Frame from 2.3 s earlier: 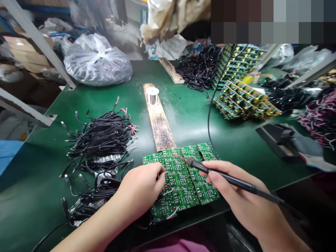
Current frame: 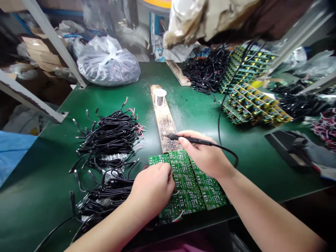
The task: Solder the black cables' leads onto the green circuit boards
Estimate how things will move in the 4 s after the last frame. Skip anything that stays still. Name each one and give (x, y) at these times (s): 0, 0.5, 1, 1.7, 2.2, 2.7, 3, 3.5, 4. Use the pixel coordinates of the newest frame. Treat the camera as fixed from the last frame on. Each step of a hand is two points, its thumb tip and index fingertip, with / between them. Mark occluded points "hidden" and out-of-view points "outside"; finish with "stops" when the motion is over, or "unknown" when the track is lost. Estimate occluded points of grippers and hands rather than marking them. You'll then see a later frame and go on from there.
black soldering iron: (193, 140) (191, 138) (205, 146) (243, 199) (237, 200) (246, 202) (250, 204) (254, 203) (255, 201)
left hand: (169, 174)/(168, 179) (169, 175)/(169, 179) (171, 174)/(170, 179) (174, 178)/(172, 183) (173, 178)/(171, 183) (173, 177)/(171, 183) (173, 178)/(171, 183) (166, 188)/(163, 188) (168, 185)/(165, 187)
right hand: (181, 139)/(177, 136) (181, 137)/(177, 134) (194, 144)/(188, 140) (228, 193)/(218, 185) (222, 198)/(214, 188) (233, 198)/(223, 186) (234, 199)/(224, 188) (239, 198)/(229, 188) (242, 197)/(231, 186)

